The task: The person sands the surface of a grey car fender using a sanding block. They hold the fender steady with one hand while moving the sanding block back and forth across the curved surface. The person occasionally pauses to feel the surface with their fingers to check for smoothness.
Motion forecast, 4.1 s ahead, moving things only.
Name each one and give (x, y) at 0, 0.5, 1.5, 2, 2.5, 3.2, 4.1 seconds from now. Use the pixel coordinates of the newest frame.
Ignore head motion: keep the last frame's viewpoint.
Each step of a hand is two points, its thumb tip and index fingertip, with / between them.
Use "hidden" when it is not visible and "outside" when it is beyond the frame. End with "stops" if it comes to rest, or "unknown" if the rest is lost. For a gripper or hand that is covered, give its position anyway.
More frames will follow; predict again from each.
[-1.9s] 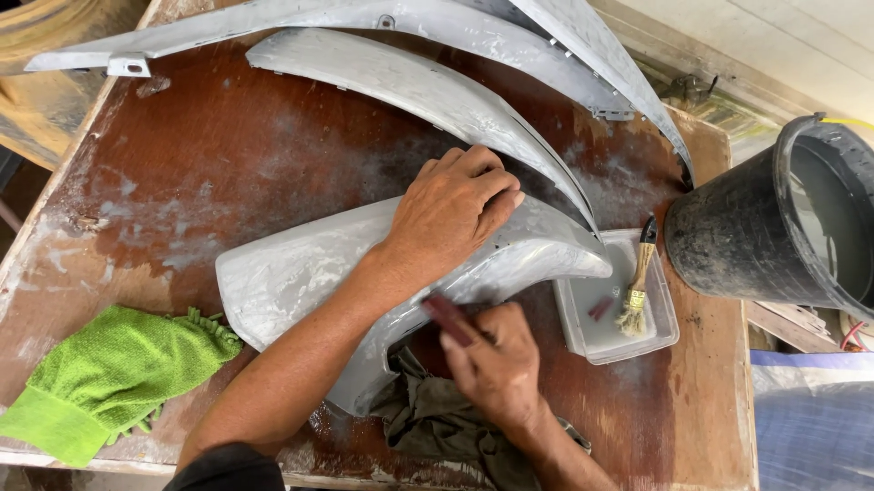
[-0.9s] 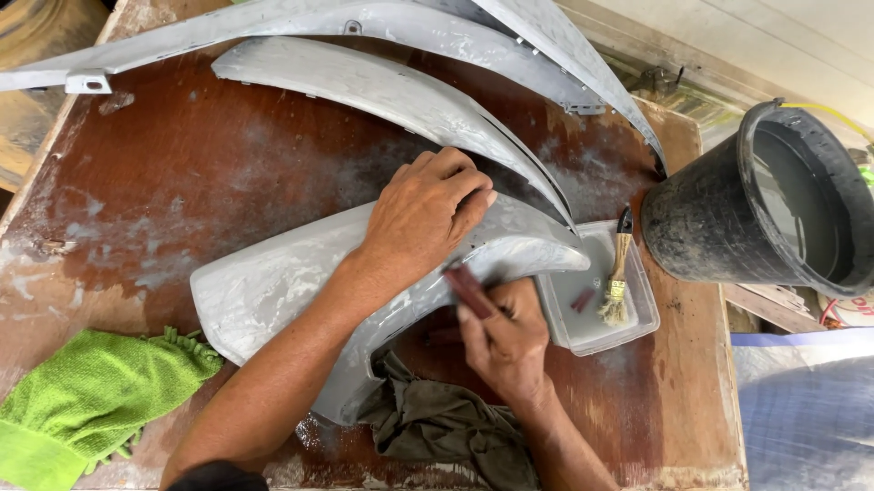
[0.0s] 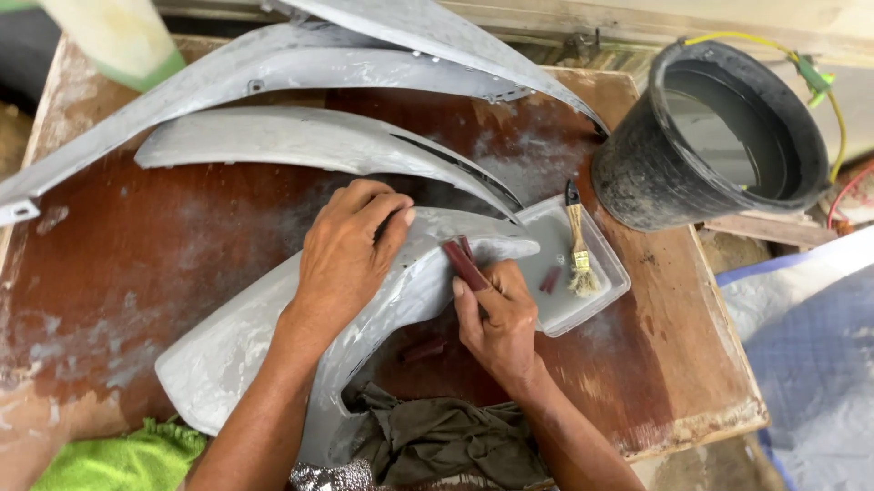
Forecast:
maroon folded sandpaper block: (466, 266) (511, 242) (513, 249) (505, 256) (487, 259) (454, 269) (499, 249)
left hand: (408, 213)/(408, 211) (406, 207)/(410, 205) (407, 199)/(410, 198) (401, 207)/(400, 194) (402, 207)/(402, 196) (404, 199)/(410, 195) (403, 202)/(409, 198)
right hand: (456, 279)/(455, 285) (500, 259)/(504, 288) (499, 267)/(502, 299) (493, 274)/(494, 300) (484, 281)/(476, 306) (449, 282)/(449, 288) (490, 269)/(490, 287)

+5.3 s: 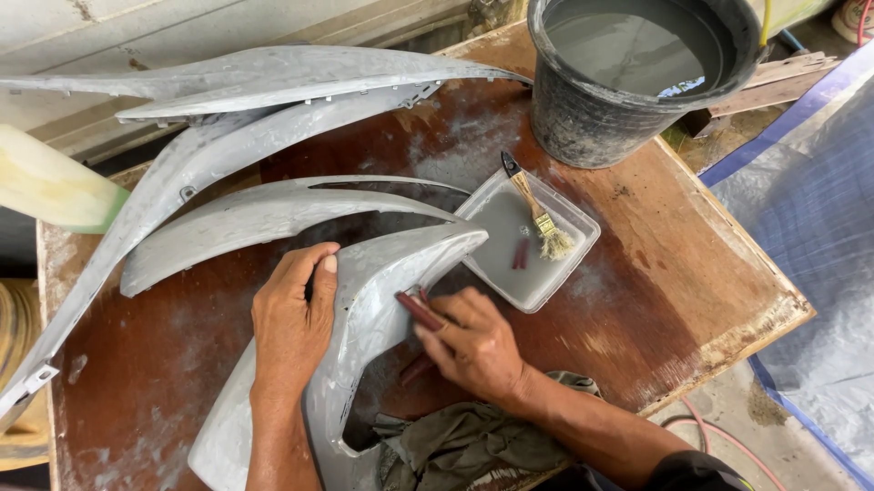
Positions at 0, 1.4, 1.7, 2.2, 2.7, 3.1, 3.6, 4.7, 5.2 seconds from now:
maroon folded sandpaper block: (421, 311) (404, 338) (426, 304) (467, 254) (495, 235) (501, 248) (482, 252) (459, 268) (460, 267)
right hand: (419, 324)/(416, 311) (403, 355)/(396, 333) (420, 318)/(419, 298) (460, 270)/(469, 271) (485, 252)/(492, 268) (493, 253)/(502, 271) (470, 265)/(484, 264) (456, 278)/(454, 270) (460, 277)/(458, 270)

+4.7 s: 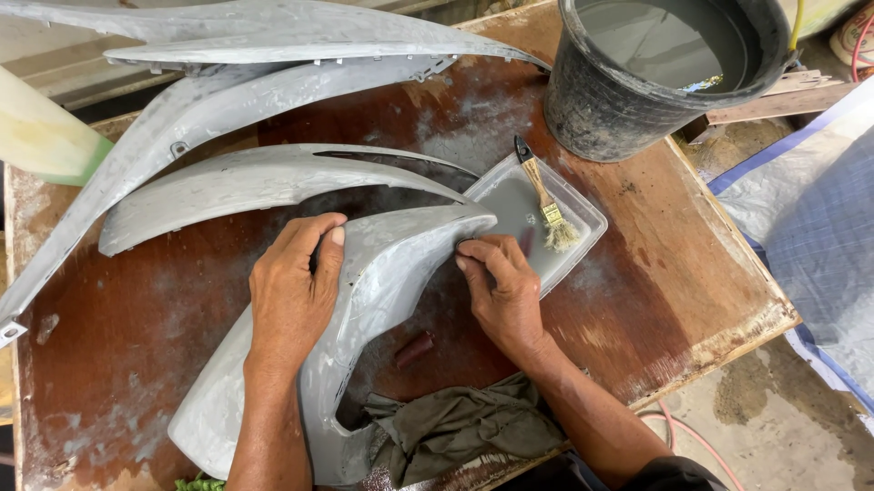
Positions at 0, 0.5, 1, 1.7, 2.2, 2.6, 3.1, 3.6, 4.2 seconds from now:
maroon folded sandpaper block: (463, 247) (463, 247) (453, 256) (441, 264) (425, 290) (422, 296) (426, 290) (434, 278) (417, 309)
right hand: (459, 258)/(457, 249) (461, 257)/(461, 249) (453, 267)/(452, 261) (443, 275)/(442, 269) (425, 298)/(421, 295) (422, 306)/(418, 303) (428, 302)/(423, 297) (435, 291)/(431, 285) (420, 318)/(414, 315)

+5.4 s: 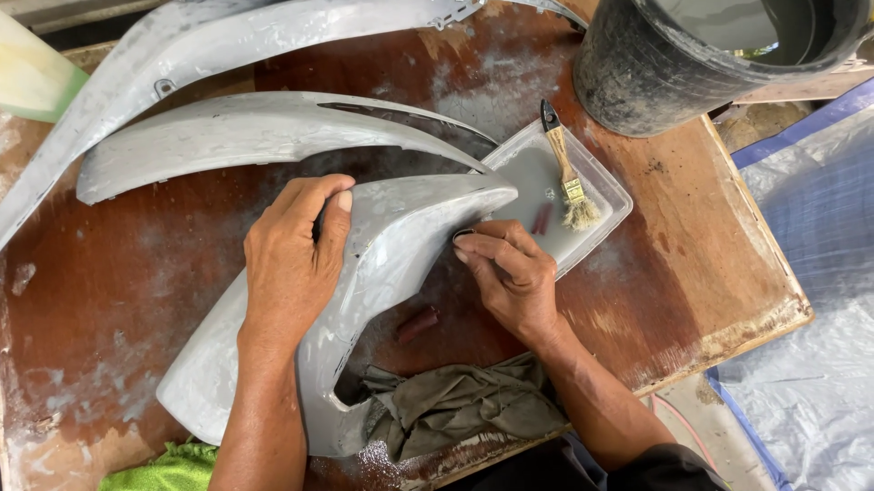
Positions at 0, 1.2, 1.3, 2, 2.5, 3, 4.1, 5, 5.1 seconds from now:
maroon folded sandpaper block: (462, 236) (445, 242) (452, 237) (439, 249) (443, 243) (425, 271) (431, 260) (441, 249) (453, 235)
right hand: (460, 250)/(456, 244) (445, 256)/(440, 251) (449, 248)/(446, 245) (439, 260)/(437, 254) (443, 259)/(440, 250) (429, 280)/(421, 277) (432, 273)/(427, 266) (443, 264)/(439, 256) (452, 248)/(448, 240)

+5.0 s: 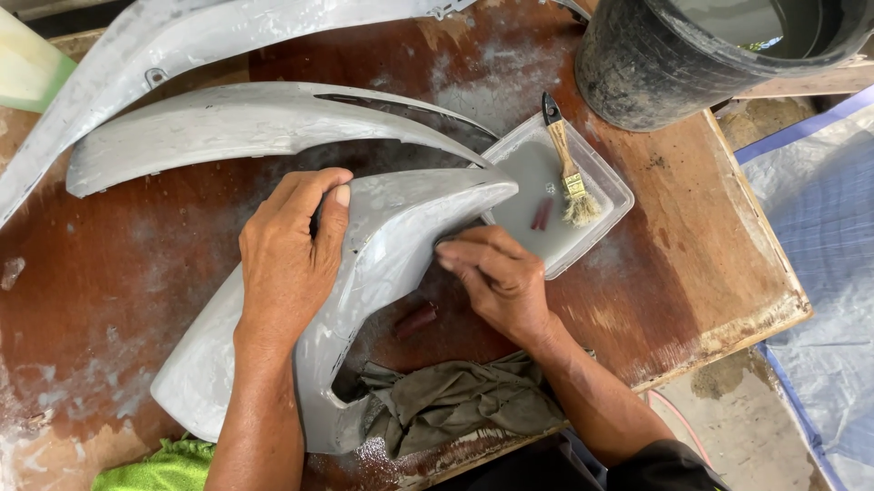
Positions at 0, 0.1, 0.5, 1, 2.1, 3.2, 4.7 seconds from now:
maroon folded sandpaper block: (444, 243) (456, 229) (441, 245) (420, 275) (414, 289) (498, 205) (468, 223)
right hand: (445, 258)/(442, 250) (455, 242)/(452, 234) (442, 259)/(438, 251) (425, 285)/(417, 283) (420, 300)/(413, 297) (499, 211)/(507, 205) (462, 234)/(467, 228)

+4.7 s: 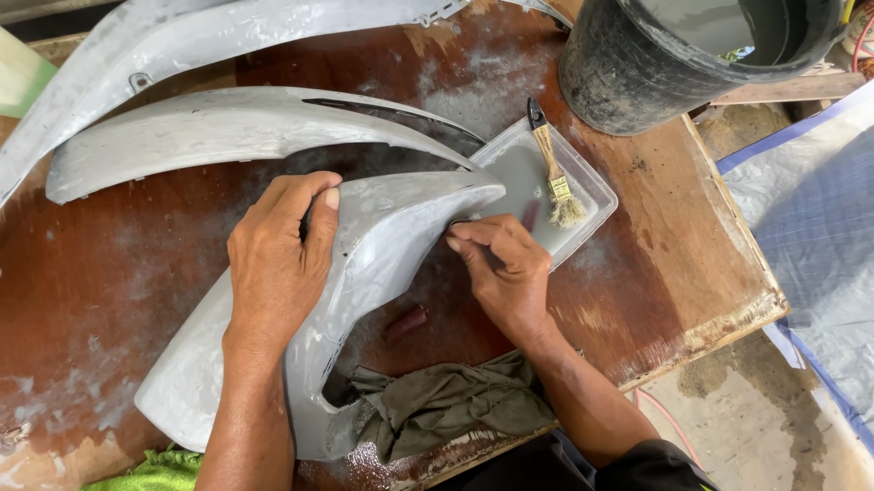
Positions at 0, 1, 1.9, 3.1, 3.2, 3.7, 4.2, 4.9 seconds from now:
maroon folded sandpaper block: (455, 228) (496, 210) (482, 212) (477, 210) (464, 215) (435, 233) (426, 240) (492, 199)
right hand: (449, 239)/(453, 233) (505, 206)/(511, 196) (488, 208)/(495, 194) (480, 208)/(487, 196) (461, 219)/(466, 209) (435, 242)/(438, 230) (425, 249)/(425, 239) (498, 206)/(505, 199)

